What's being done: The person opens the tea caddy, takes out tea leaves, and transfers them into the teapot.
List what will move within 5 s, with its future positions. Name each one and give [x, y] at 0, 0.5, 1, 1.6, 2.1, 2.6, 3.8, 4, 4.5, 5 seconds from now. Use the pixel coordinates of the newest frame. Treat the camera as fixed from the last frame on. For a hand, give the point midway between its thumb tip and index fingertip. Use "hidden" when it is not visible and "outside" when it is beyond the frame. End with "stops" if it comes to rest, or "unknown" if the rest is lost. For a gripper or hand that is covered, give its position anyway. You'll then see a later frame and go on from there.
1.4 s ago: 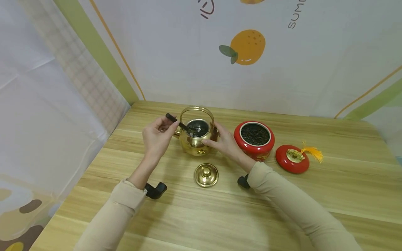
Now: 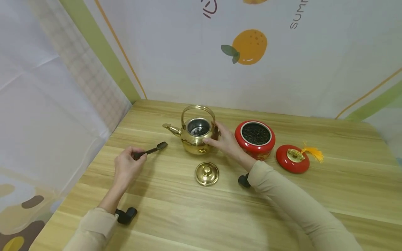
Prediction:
dark wooden tea scoop: [150, 151] [156, 156] stops
gold teapot lid: [207, 173] [207, 173] [207, 173] [207, 173] [207, 173] [208, 173] [193, 128] [196, 126] [200, 126] [201, 127]
left hand: [141, 154] [147, 164] [150, 166] [171, 158] [202, 170] [205, 173] [185, 126] [188, 122] [193, 120] [195, 120]

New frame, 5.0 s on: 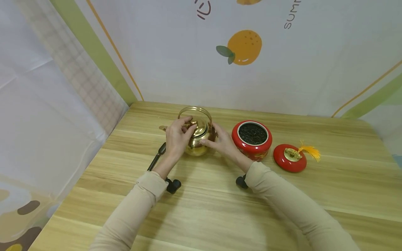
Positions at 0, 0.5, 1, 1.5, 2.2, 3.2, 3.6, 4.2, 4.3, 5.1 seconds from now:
left hand: [191, 122] [192, 122] [193, 122] [192, 123] [190, 124] [198, 135] [218, 140] [232, 140] [233, 139] [238, 137]
right hand: [201, 130] [200, 131] [200, 131] [201, 131] [200, 131] [222, 147] [245, 155] [275, 154] [280, 153] [294, 152]

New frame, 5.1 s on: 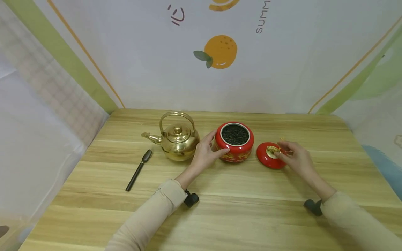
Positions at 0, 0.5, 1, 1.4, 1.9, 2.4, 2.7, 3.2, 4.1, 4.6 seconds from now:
red caddy lid with yellow tassel: [272, 155] [272, 155] [271, 155] [272, 149] [264, 126] [240, 130] [236, 131] [233, 133] stops
right hand: [275, 149] [274, 152] [273, 152] [275, 145] [267, 123] [242, 125] [237, 127] [235, 128] stops

